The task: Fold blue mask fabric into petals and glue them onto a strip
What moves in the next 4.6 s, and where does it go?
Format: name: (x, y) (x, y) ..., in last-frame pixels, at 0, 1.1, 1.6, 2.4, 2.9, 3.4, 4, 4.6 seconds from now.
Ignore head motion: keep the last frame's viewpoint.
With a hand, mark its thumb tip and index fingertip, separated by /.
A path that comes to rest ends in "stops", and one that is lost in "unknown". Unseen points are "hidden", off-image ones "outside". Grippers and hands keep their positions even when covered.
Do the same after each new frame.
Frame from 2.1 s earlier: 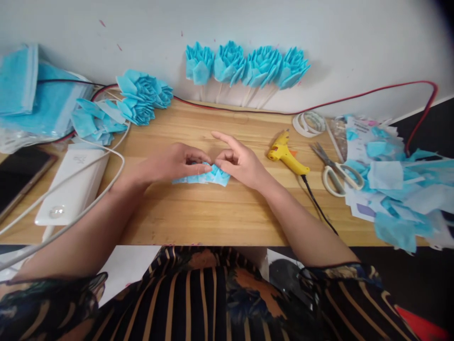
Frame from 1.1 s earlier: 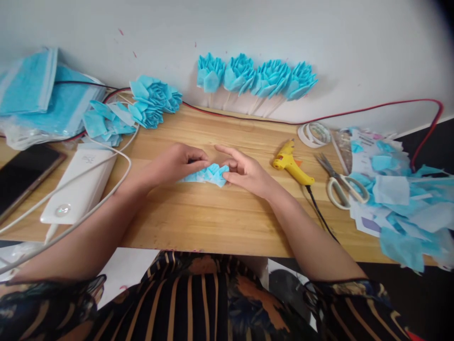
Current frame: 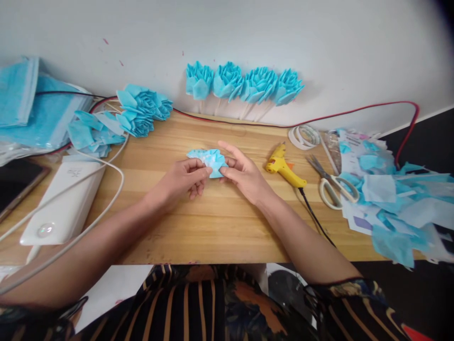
strip of glued blue petals: (209, 161) (204, 160) (205, 162) (205, 159) (205, 159) (197, 149) (194, 148) (200, 148)
left hand: (215, 171)/(205, 176) (210, 167)/(201, 174) (211, 169)/(204, 177) (208, 160)/(206, 174) (189, 147)/(202, 146) (186, 144)/(191, 142) (184, 141)/(192, 141) (190, 141)/(199, 140)
right hand: (217, 170)/(215, 142) (212, 176)/(212, 143) (213, 174)/(213, 145) (221, 165)/(218, 144) (221, 171)/(217, 139) (233, 148)/(222, 142) (220, 163)/(215, 145) (213, 171)/(214, 142)

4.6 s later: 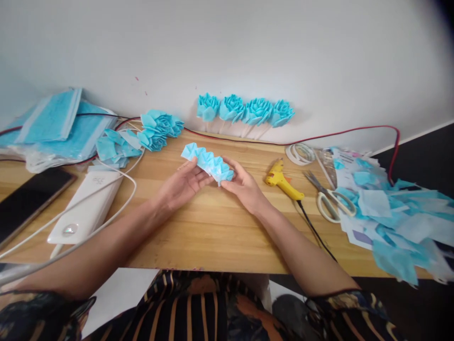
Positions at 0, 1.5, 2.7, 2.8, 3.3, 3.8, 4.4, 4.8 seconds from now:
left hand: (200, 156)/(207, 155) (204, 163)/(201, 159) (209, 168)/(204, 160) (209, 167)/(205, 156) (207, 162)/(211, 162) (219, 178)/(218, 166) stops
right hand: (218, 182)/(219, 157) (223, 179)/(224, 154) (226, 177)/(222, 158) (224, 180)/(220, 160) (225, 178)/(223, 155) (220, 184)/(220, 158) stops

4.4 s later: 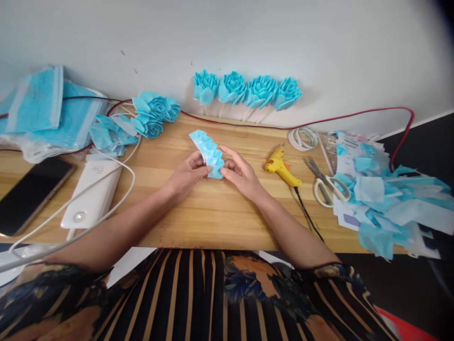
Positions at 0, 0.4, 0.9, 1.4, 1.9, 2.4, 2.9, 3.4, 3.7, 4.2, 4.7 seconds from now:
strip of glued blue petals: (209, 153) (209, 154) (204, 150) (201, 148) (204, 148) (204, 149) (206, 152) (206, 152) (201, 148) (191, 140) (181, 144)
left hand: (216, 168)/(216, 154) (217, 170)/(218, 156) (211, 163)/(210, 151) (212, 162)/(209, 148) (214, 164)/(211, 150) (214, 165)/(210, 153) (217, 169)/(216, 153) (216, 169)/(214, 156) (211, 162)/(206, 150) (204, 156)/(196, 148) (174, 185)/(175, 179)
right hand: (219, 169)/(217, 147) (219, 170)/(217, 148) (220, 171)/(225, 140) (216, 172)/(222, 142) (218, 170)/(222, 143) (222, 167)/(221, 144) (220, 171)/(218, 147) (219, 171)/(215, 150) (224, 162)/(219, 147) (212, 161)/(208, 141) (246, 136)/(237, 130)

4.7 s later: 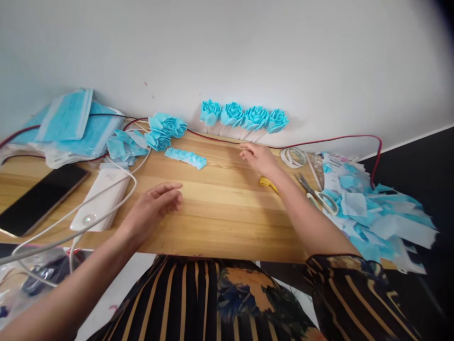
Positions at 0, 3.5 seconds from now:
left hand: (180, 192)/(180, 188) (174, 217)/(173, 225)
right hand: (244, 152)/(235, 147) (325, 169)/(323, 163)

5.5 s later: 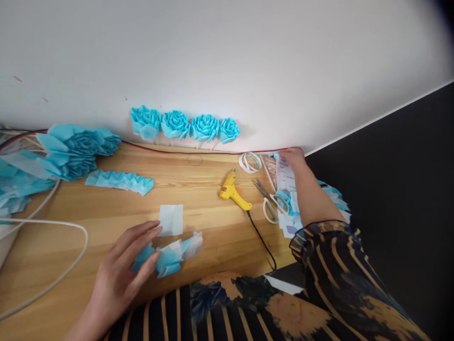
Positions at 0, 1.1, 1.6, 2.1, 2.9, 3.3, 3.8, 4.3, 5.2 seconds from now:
folded blue fabric petal: hidden (179, 214) (172, 212) (145, 183) (36, 154) hidden hidden hidden hidden
blue fabric square: (170, 259) (170, 259) (170, 259) (170, 259) (170, 259) (170, 259) (167, 259) (174, 263) (189, 269)
left hand: (154, 253)/(162, 231) (174, 212)/(172, 215) (170, 209)/(168, 207) (137, 184)/(135, 192) (31, 153)/(51, 173) (156, 204)/(158, 211) (173, 234)/(176, 227) (172, 251)/(188, 242) (175, 246)/(186, 235)

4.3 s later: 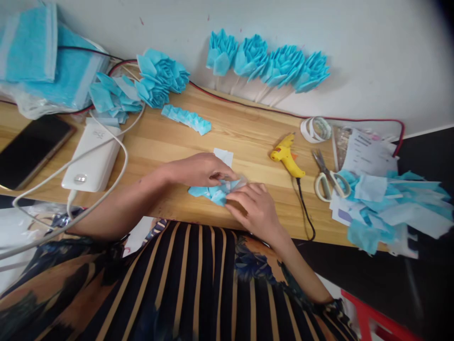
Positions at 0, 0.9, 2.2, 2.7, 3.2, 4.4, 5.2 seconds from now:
blue fabric square: (221, 196) (233, 203) (224, 185) (234, 189) (234, 188) (244, 194) (243, 194)
small blue fabric scrap: hidden (227, 180) (220, 156) (222, 152) stops
folded blue fabric petal: hidden (216, 190) (216, 190) (223, 192) (224, 197) (232, 169) hidden
left hand: (223, 184)/(237, 183) (226, 181)/(236, 177) (211, 164)/(206, 170) (222, 194)/(224, 185) (225, 194)/(220, 191) (227, 164)/(222, 169) (107, 71)/(110, 69)
right hand: (225, 203)/(226, 198) (240, 207)/(232, 210) (223, 190)/(217, 180) (240, 187)/(233, 171) (230, 191)/(225, 176) (243, 190)/(235, 178) (251, 176)/(241, 174)

